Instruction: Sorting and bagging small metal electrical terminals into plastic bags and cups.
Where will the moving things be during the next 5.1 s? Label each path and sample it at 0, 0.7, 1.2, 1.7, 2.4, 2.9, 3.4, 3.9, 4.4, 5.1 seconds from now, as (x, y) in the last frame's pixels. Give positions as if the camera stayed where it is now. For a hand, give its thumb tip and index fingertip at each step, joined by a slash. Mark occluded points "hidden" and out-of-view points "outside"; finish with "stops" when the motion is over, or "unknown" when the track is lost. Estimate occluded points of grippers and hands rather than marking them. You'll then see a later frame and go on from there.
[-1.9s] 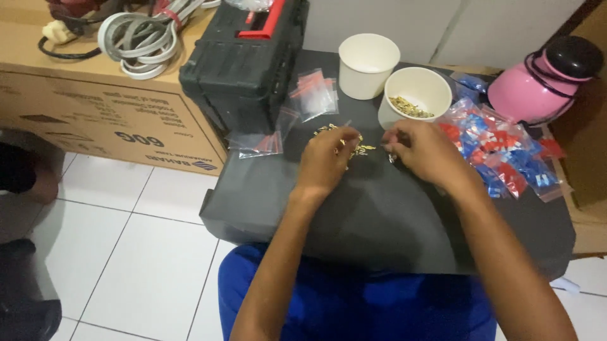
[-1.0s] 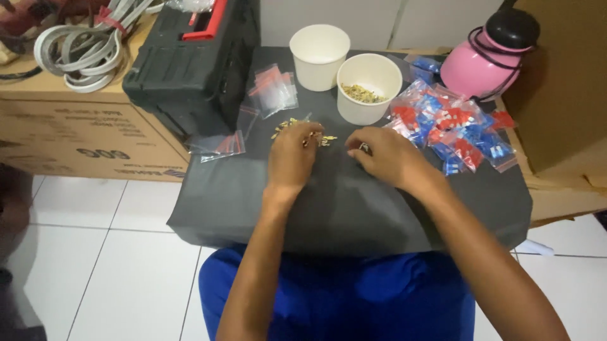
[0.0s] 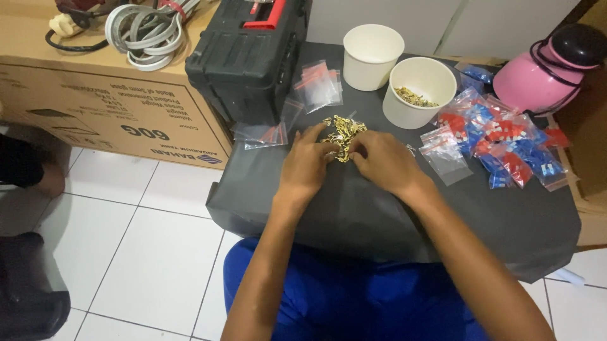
left hand: (330, 158)/(338, 152) (329, 137)/(329, 139) (328, 138)/(326, 140) (353, 145)/(353, 143) (381, 145)/(382, 142) (332, 144)/(336, 141) (322, 154)/(327, 149) (323, 150)/(324, 147) (325, 147)/(327, 147) (344, 144)/(343, 142)
right hand: (355, 156)/(352, 154) (357, 157)/(353, 152) (355, 155)/(349, 150) (383, 147)/(378, 141) (420, 150)/(414, 144) (357, 151)/(350, 145) (338, 152)/(335, 149) (335, 147)/(336, 146) (337, 146)/(337, 145) (359, 149)/(357, 146)

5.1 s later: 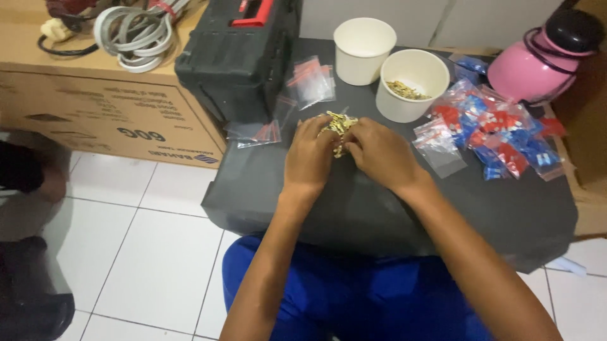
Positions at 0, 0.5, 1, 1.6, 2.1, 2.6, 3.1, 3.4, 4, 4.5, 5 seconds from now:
pile of gold metal terminals: (339, 129) (333, 132) (333, 132) (340, 128) (325, 131) (337, 135) (342, 134) (340, 134) (347, 139) stops
left hand: (337, 141)/(335, 139) (392, 149)/(391, 147) (396, 149)/(398, 143) (345, 141)/(348, 136) (317, 140)/(318, 138) (313, 134)/(316, 133) (329, 144)/(328, 138) (330, 140)/(330, 136) (336, 125)/(338, 128) (338, 124)/(337, 122) (333, 117)/(331, 110)
right hand: (351, 146)/(350, 143) (413, 152)/(414, 149) (416, 152)/(413, 151) (363, 141)/(360, 139) (328, 137)/(326, 132) (353, 118)/(345, 111) (359, 119)/(351, 114) (349, 123)/(349, 117) (356, 123)/(351, 123) stops

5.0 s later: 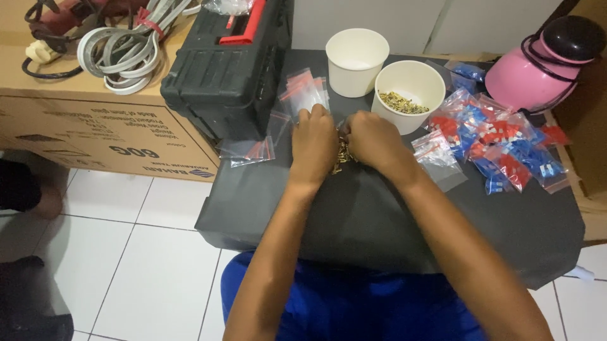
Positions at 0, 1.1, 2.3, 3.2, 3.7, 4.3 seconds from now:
left hand: (327, 130)/(325, 123) (327, 136)/(327, 133) (331, 134)/(328, 130) (335, 144)/(331, 135) (336, 144)/(331, 141) (338, 142)/(334, 134)
right hand: (349, 137)/(350, 137) (347, 131)/(350, 132) (353, 132)/(347, 130) (361, 139)/(356, 137) (361, 144)/(359, 142) (360, 147)/(359, 147)

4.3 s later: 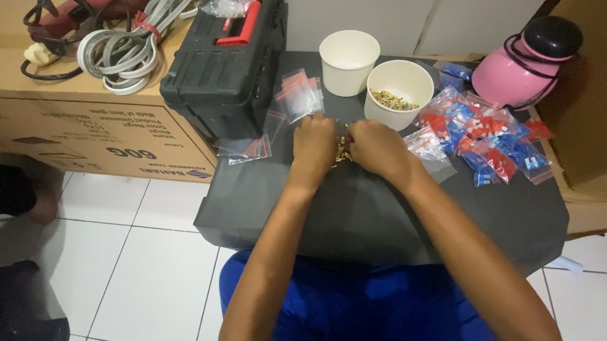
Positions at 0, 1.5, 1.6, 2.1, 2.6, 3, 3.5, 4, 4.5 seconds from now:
pile of gold metal terminals: (341, 150) (333, 152) (332, 153) (332, 154) (320, 141) (316, 143) (316, 143) (317, 139) (331, 143)
left hand: (332, 140)/(328, 132) (323, 133)/(327, 128) (322, 132)/(325, 128) (326, 134)/(326, 132) (347, 144)/(351, 143) (372, 150)/(374, 148) (379, 157)/(378, 155) (350, 159)/(352, 155) (335, 155)/(338, 151)
right hand: (354, 143)/(353, 144) (343, 144)/(339, 142) (345, 143)/(341, 140) (346, 144)/(346, 141) (380, 149)/(379, 147) (403, 153)/(398, 149) (409, 155)/(400, 149) (400, 165)/(394, 148) (360, 158)/(357, 153)

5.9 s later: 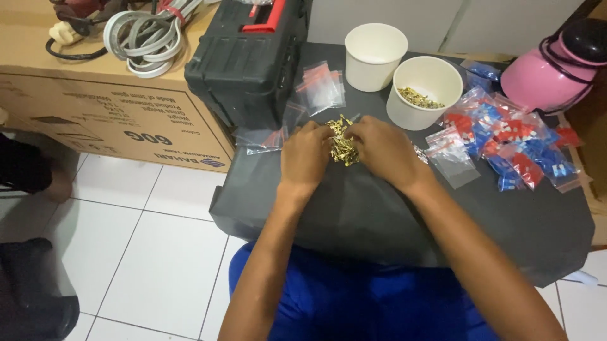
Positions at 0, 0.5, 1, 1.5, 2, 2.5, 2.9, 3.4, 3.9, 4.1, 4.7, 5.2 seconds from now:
small clear zip bag: hidden hidden hidden hidden hidden hidden (324, 92) (324, 91) (359, 115) (382, 122) (419, 133) (371, 118)
left hand: (326, 142)/(331, 137) (319, 140)/(327, 138) (317, 142)/(322, 138) (364, 154)/(364, 146) (388, 159)/(389, 155) (342, 148)/(346, 141) (325, 131)/(323, 121) (330, 127)/(322, 117) (350, 120)/(352, 109) (366, 118)/(357, 99) (430, 157)/(432, 106) (362, 109)/(363, 99)
right hand: (356, 143)/(351, 136) (346, 137)/(341, 133) (343, 137)/(345, 138) (401, 146)/(400, 146) (407, 170)/(404, 158) (355, 147)/(355, 140) (336, 119)/(333, 117) (344, 115)/(340, 111) (368, 114)/(380, 85) (398, 120)/(397, 111) (429, 125)/(424, 108) (382, 117)/(378, 100)

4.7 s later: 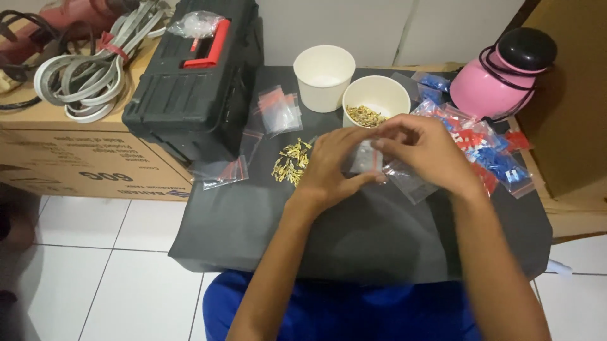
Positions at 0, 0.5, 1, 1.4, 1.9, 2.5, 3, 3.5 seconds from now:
small clear zip bag: (368, 157) (319, 146) (275, 121) (274, 127) (276, 122) (357, 137) (348, 152) (352, 154)
small clear zip bag: hidden hidden (244, 154) (250, 148) (257, 141) (266, 133) stops
left hand: (382, 180)/(377, 131) (309, 138)/(309, 128) (280, 143)/(276, 142) (270, 138)/(265, 135) (273, 126)/(269, 125) (357, 137)/(359, 122) (346, 152)/(354, 150) (353, 153)/(353, 149)
right hand: (376, 149)/(370, 132) (330, 145)/(325, 127) (292, 116)/(289, 100) (291, 125)/(292, 118) (289, 122)/(285, 114) (359, 136)/(360, 130) (359, 150)/(357, 146) (362, 160)/(358, 155)

